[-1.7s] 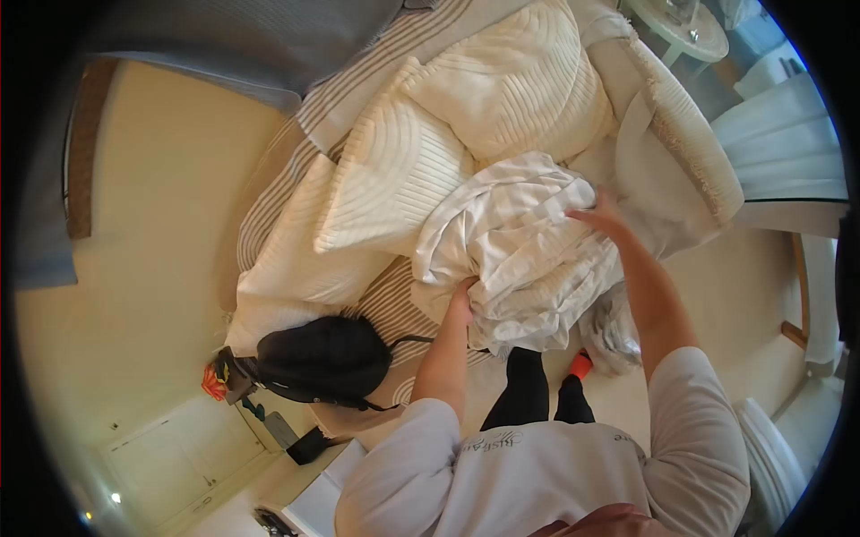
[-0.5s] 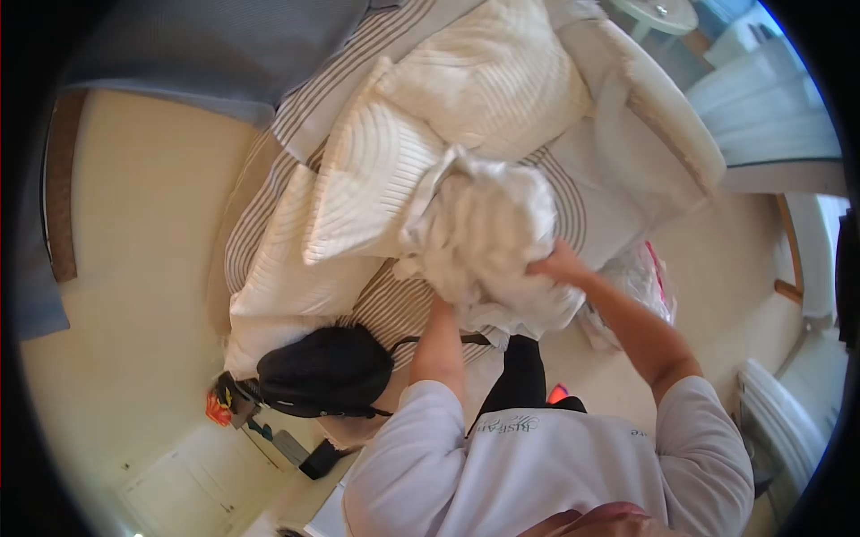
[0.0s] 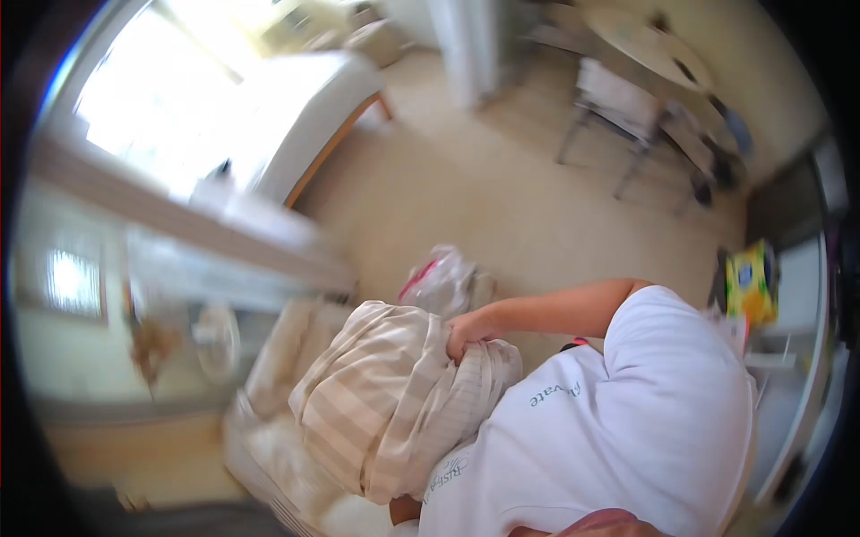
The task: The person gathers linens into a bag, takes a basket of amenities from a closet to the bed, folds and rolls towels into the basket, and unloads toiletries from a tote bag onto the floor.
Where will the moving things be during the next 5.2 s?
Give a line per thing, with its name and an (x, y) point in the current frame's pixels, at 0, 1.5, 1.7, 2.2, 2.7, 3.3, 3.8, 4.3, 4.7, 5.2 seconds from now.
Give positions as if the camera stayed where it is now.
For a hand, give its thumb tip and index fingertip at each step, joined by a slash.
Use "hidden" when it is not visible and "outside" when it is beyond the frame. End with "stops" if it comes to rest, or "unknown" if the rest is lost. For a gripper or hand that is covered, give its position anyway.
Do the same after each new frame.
white striped linen bundle: (396, 396) (772, 271) (777, 278) (777, 281) (762, 281) stops
left hand: (415, 445)/(424, 445) (741, 188)/(736, 190) (734, 193)/(730, 192) (743, 187)/(741, 189) (746, 197)/(742, 197) (703, 212)/(696, 213) (696, 192)/(690, 191) (754, 207)/(751, 213) unknown
right hand: (458, 361)/(438, 363) (805, 282)/(803, 273) (805, 290)/(804, 282) (798, 290)/(795, 285) (771, 287)/(770, 289) (759, 229)/(757, 230) (728, 292)/(728, 293) (732, 339)/(728, 343) (785, 348)/(785, 348) unknown

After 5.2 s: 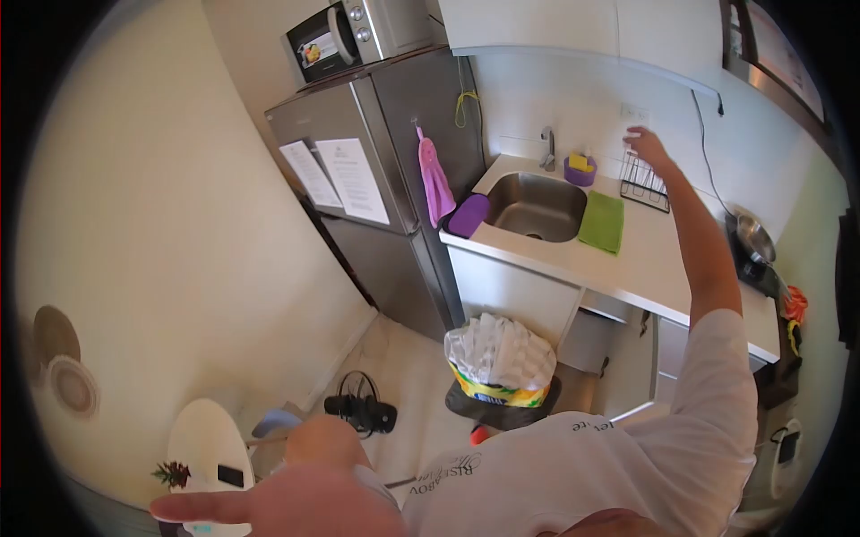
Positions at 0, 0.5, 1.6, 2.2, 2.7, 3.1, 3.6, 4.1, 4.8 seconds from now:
wide white cabinet door: (531, 24) (531, 24) outside outside (418, 6) (406, 14) stops
narrow white cabinet door: (669, 32) (661, 53) (719, 46) (727, 52) (718, 40) (715, 38) (666, 27) stops
right hand: (624, 139)/(626, 132) (635, 54)/(640, 61) (738, 94)/(733, 110) (739, 112)/(738, 133) (740, 113)/(741, 140) (739, 114)/(741, 142) (654, 97)/(659, 85) (556, 27)/(562, 3) (556, 33)/(562, 28)

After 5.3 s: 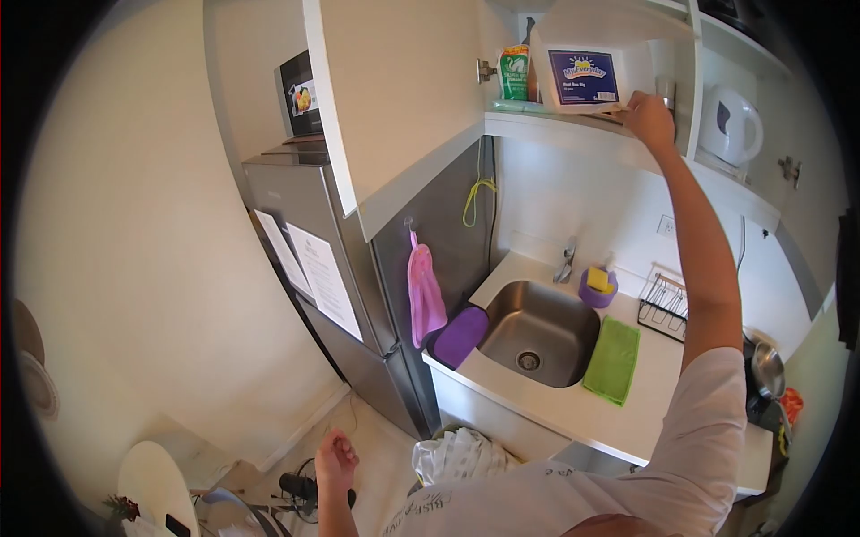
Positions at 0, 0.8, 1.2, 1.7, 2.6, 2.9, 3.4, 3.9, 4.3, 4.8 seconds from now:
wide white cabinet door: (400, 91) (400, 91) (400, 91) (400, 91) (547, 73) (598, 43) (604, 99) hidden hidden hidden
narrow white cabinet door: (817, 201) (817, 201) (817, 201) (824, 207) (826, 191) (813, 165) (746, 136) hidden hidden hidden
white takeout box: (589, 64) (602, 85) (605, 87) (605, 87) (605, 87) (605, 87) hidden hidden hidden hidden
right hand: (619, 114)/(636, 111) (624, 111)/(636, 98) (633, 164)/(644, 125) unknown

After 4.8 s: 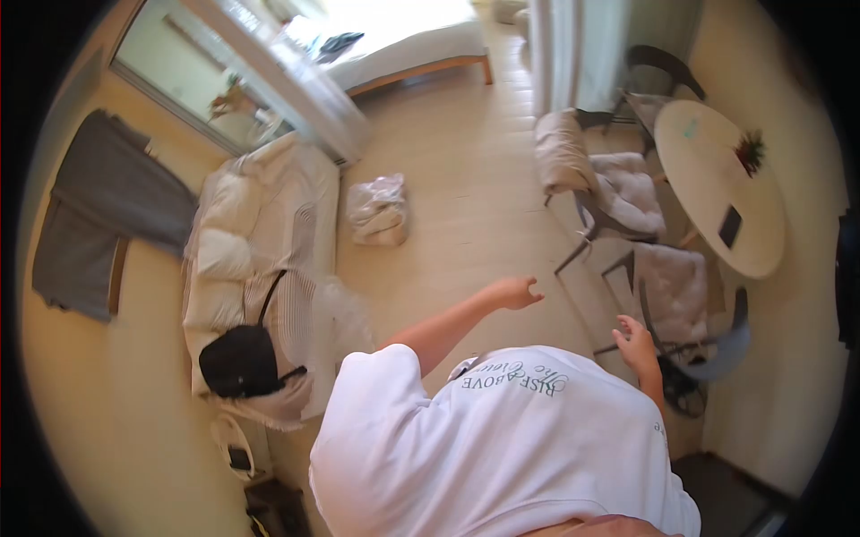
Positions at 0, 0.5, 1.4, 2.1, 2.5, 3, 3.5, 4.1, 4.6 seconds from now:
folded beige towel: (563, 153) (563, 153) (619, 149) (572, 369) (560, 464) outside (584, 517) (584, 517) hidden
left hand: (542, 296)/(533, 282) (502, 250)/(485, 252) (552, 137)/(562, 169) (582, 417)/(570, 421) (512, 476)/(528, 480) (498, 299)/(494, 287) (490, 345)/(490, 344) (434, 234)/(431, 234) (417, 190)/(417, 199)
right hand: (617, 333)/(622, 317) (563, 182)/(553, 147) (613, 121)/(643, 106) (499, 456)/(521, 477) outside/(507, 533) outside (493, 487)/(494, 489) (460, 417)/(460, 423) (503, 267)/(511, 267)

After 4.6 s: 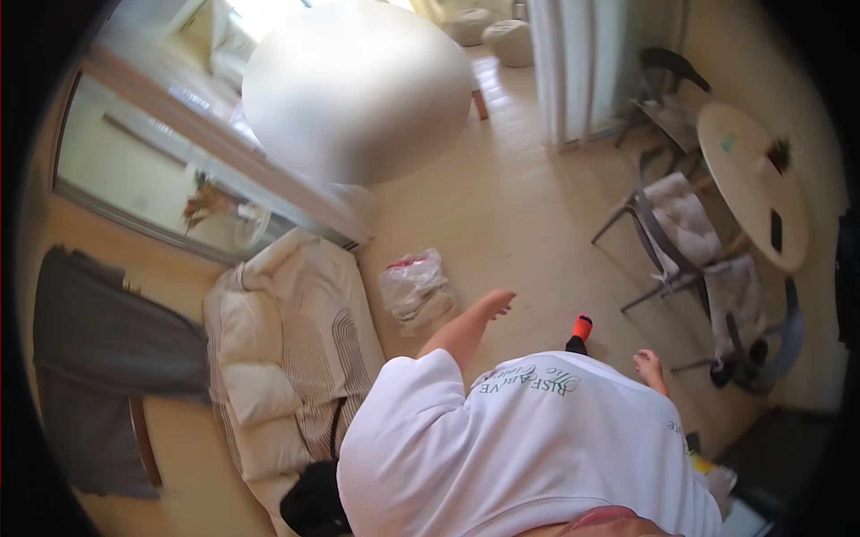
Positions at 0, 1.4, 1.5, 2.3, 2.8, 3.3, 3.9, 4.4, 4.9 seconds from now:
white closet door with latch: hidden (544, 16) (544, 16) (544, 16) (586, 5) outside (607, 20) (605, 35) (605, 35)
left hand: (515, 295)/(511, 301) (435, 106)/(434, 115) (440, 110)/(440, 119) (437, 75)/(437, 82) (478, 20)/(479, 25) outside outside outside outside
right hand: (632, 357)/(635, 352) (518, 97)/(519, 97) (514, 93)/(516, 93) (503, 20)/(507, 17) outside outside outside/(564, 1) (548, 41)/(548, 42) (585, 71)/(587, 75)

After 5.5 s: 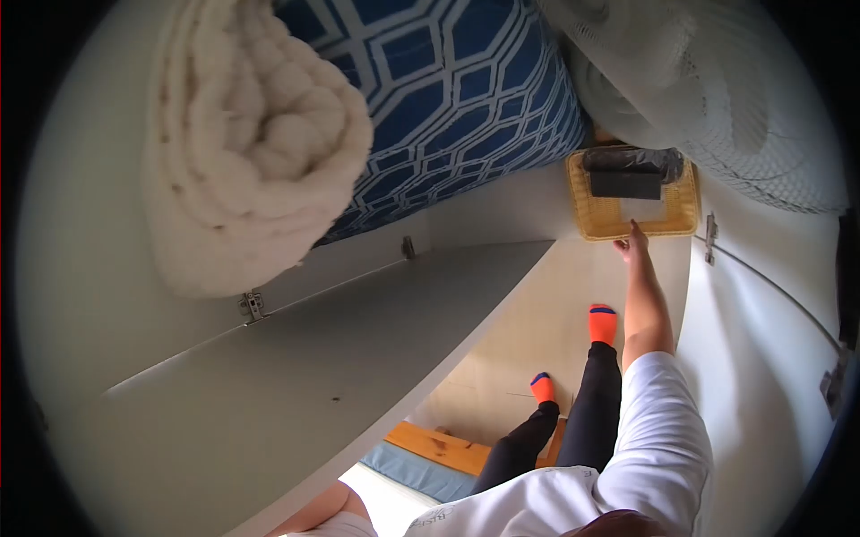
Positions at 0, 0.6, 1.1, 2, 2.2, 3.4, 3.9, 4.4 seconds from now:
white closet door with keyhole: (296, 389) (181, 423) (119, 506) (119, 506) (119, 506) hidden hidden hidden
yellow wicker basket: (633, 195) (608, 337) outside (414, 535) (402, 527) (324, 508) (368, 522) (392, 517)
flat black and white amenity packets: (625, 187) (602, 344) outside outside outside (317, 512) (360, 524) (349, 529)
wrapped dark gray slippers: (632, 161) (591, 318) outside (380, 530) (371, 519) (319, 500) (369, 522) (395, 519)
left hand: (195, 479)/(179, 493) (230, 494)/(204, 479) (424, 531)/(438, 513) outside/(414, 532) outside/(413, 527) (354, 526)/(356, 521) (400, 536)/(400, 532) (419, 531)/(422, 529)
right hand: (628, 219)/(628, 228) (621, 374)/(627, 364) outside unknown

